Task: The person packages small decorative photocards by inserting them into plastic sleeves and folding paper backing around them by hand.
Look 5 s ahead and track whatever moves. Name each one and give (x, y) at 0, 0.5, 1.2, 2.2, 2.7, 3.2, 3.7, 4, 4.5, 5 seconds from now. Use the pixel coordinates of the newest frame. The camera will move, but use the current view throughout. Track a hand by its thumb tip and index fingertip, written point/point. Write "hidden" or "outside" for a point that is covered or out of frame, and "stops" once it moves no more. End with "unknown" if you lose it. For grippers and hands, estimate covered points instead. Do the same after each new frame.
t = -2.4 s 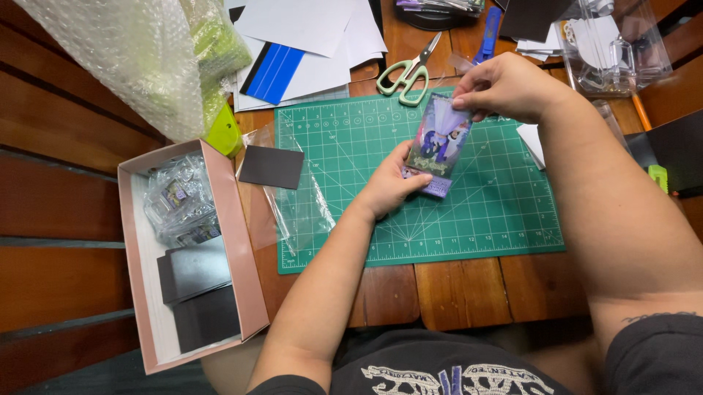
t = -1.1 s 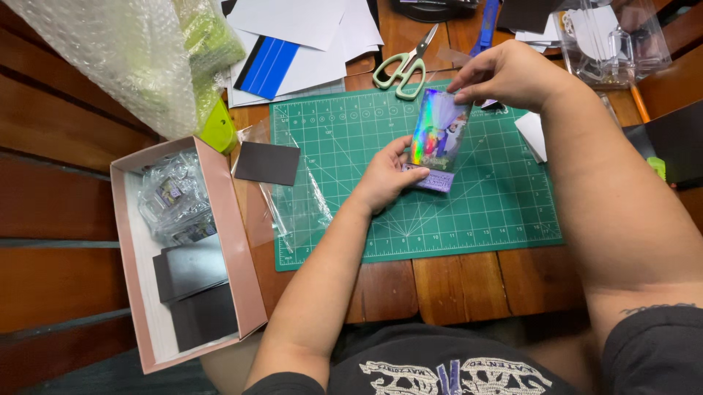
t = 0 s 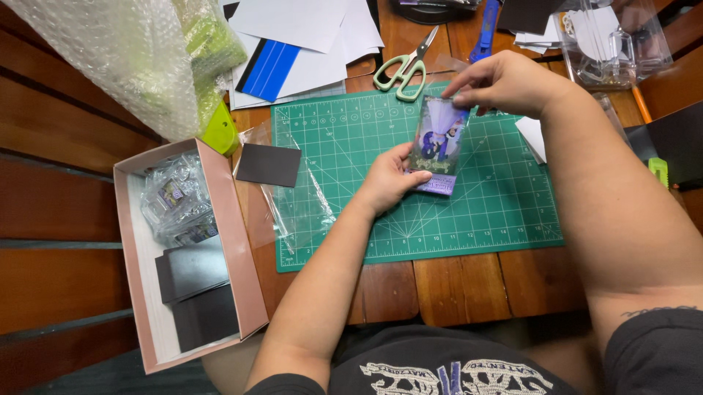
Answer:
photocard in clear sleeve with purple header: (439, 143) (439, 141) (450, 119) (421, 162) (428, 168) (429, 165) (429, 167) (427, 175) (431, 174) (433, 167)
left hand: (433, 177)/(431, 144) (433, 178)/(432, 143) (420, 144)/(416, 140) (404, 147)/(409, 136) (417, 153)/(413, 141) (426, 187)/(411, 139) (431, 197)/(411, 145) (439, 178)/(415, 138) (440, 179)/(416, 136) (439, 191)/(416, 136)
right hand: (456, 102)/(444, 98) (455, 97)/(439, 70) (488, 105)/(482, 78) (434, 226)/(434, 199) (432, 226)/(428, 212) (440, 227)/(434, 214) (438, 227)/(436, 221) (438, 226)/(442, 222) stops

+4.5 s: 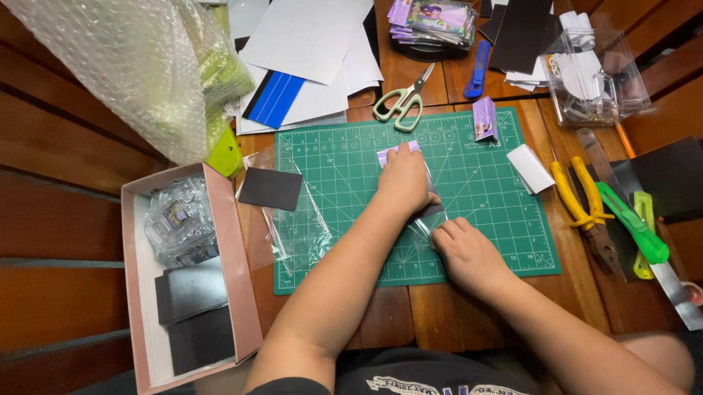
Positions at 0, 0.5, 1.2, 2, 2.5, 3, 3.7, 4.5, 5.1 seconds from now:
photocard in clear sleeve with purple header: (427, 200) (429, 192) (430, 195) (430, 194) (430, 194) (431, 193) (430, 193) (422, 188) (416, 187)
left hand: (436, 205)/(413, 163) (435, 216)/(413, 163) (436, 222)/(415, 157) (439, 221)/(415, 155) (440, 220)/(415, 152) (440, 220)/(415, 151) (440, 220)/(415, 150) (422, 191)/(410, 161) (417, 225)/(421, 167)
right hand: (440, 244)/(438, 244) (436, 248)/(438, 241) (436, 242)/(441, 240) (563, 175)/(565, 178) (528, 178)/(536, 167) (538, 174)/(538, 166) (538, 171)/(542, 164) (454, 229)/(462, 205) (450, 217)/(439, 212)

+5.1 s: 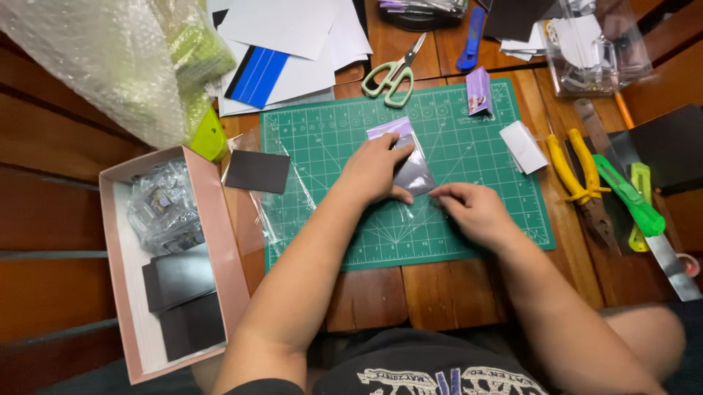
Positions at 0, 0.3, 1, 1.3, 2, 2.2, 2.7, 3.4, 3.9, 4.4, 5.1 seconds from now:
photocard in clear sleeve with purple header: (409, 167) (408, 168) (409, 168) (409, 167) (406, 175) (403, 174) (404, 172) (412, 149) stops
left hand: (409, 206)/(413, 146) (413, 215)/(413, 151) (413, 216)/(413, 150) (414, 213)/(413, 150) (413, 213)/(403, 143) (413, 210)/(402, 144) (413, 210)/(403, 150) (418, 192)/(366, 122) (402, 186)/(389, 157) (403, 185)/(392, 161) (403, 183)/(390, 153)
right hand: (444, 197)/(433, 192) (446, 209)/(437, 202) (437, 198)/(437, 197) (438, 196)/(438, 196) (406, 123)/(409, 119) (397, 125)/(403, 117) (393, 126)/(405, 116) (419, 124)/(424, 109) (424, 115)/(431, 103) (425, 116)/(430, 103) (429, 112)/(429, 80)

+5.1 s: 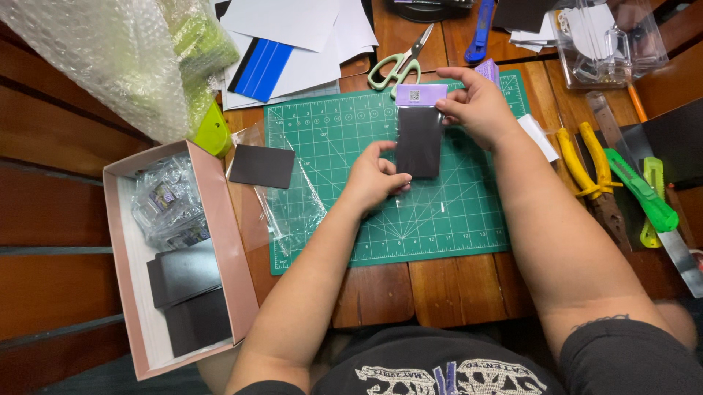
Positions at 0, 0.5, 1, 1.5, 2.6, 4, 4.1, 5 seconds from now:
photocard in clear sleeve with purple header: (418, 138) (415, 149) (422, 150) (426, 153) (422, 146) (420, 144) (420, 144) (415, 141)
left hand: (410, 178)/(397, 147) (410, 185)/(399, 159) (416, 182)/(417, 137) (419, 192)/(430, 137) (421, 164)/(406, 159) (422, 166)/(410, 139) (423, 168)/(413, 136) (428, 191)/(407, 156)
right hand: (437, 105)/(437, 73) (424, 120)/(433, 90) (435, 229)/(434, 202) (457, 215)/(431, 206) (435, 166)/(440, 165) (434, 164)/(426, 161) (436, 165)/(422, 160) (436, 182)/(433, 156)

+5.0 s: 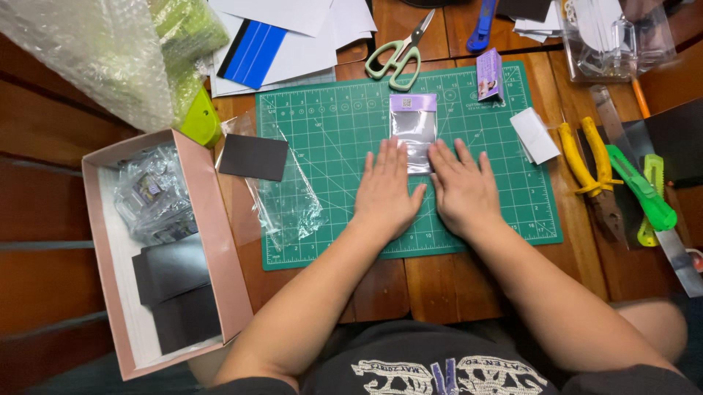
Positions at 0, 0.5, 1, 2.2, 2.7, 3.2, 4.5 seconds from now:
photocard in clear sleeve with purple header: (413, 133) (412, 133) (409, 117) outside hidden hidden hidden
black rectangular card: (254, 157) (254, 157) (254, 157) (254, 157) (268, 150) (278, 155) (229, 156)
left hand: (426, 185)/(404, 148) (413, 179)/(396, 143) (413, 184)/(395, 140) (380, 165)/(383, 143) (258, 151)/(252, 138) (250, 149)/(255, 134) (306, 157)/(272, 110)
right hand: (434, 176)/(431, 149) (439, 143)/(447, 132) (413, 136)/(416, 121) (373, 105)/(377, 89) (309, 221)/(303, 195) (284, 217)/(288, 215) (404, 151)/(399, 122)

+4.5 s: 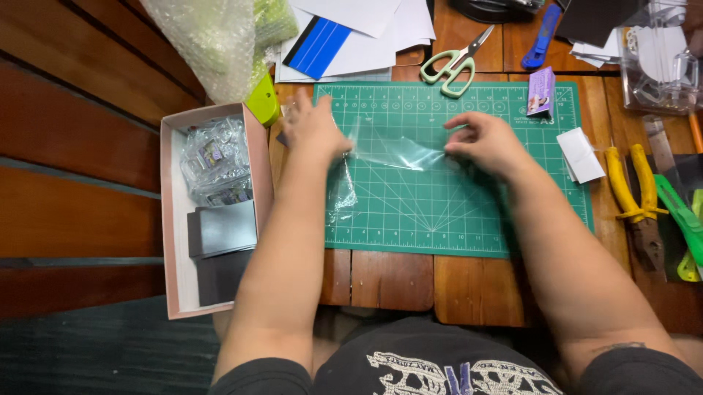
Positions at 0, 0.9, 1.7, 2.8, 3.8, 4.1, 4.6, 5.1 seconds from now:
empty clear plastic sleeve: (402, 148) (446, 130) (444, 144) (437, 154) stops
black rectangular card: (286, 136) (311, 140) stops
left hand: (353, 147)/(328, 100) (401, 119)/(399, 117) (387, 121)/(380, 107) (449, 180)/(431, 148) stops
right hand: (448, 153)/(446, 126) (494, 140)/(496, 120) (483, 144)/(492, 117) (482, 148)/(493, 122) (483, 148)/(498, 120) (481, 155)/(482, 139) (475, 171)/(473, 152) (474, 171)/(472, 151)

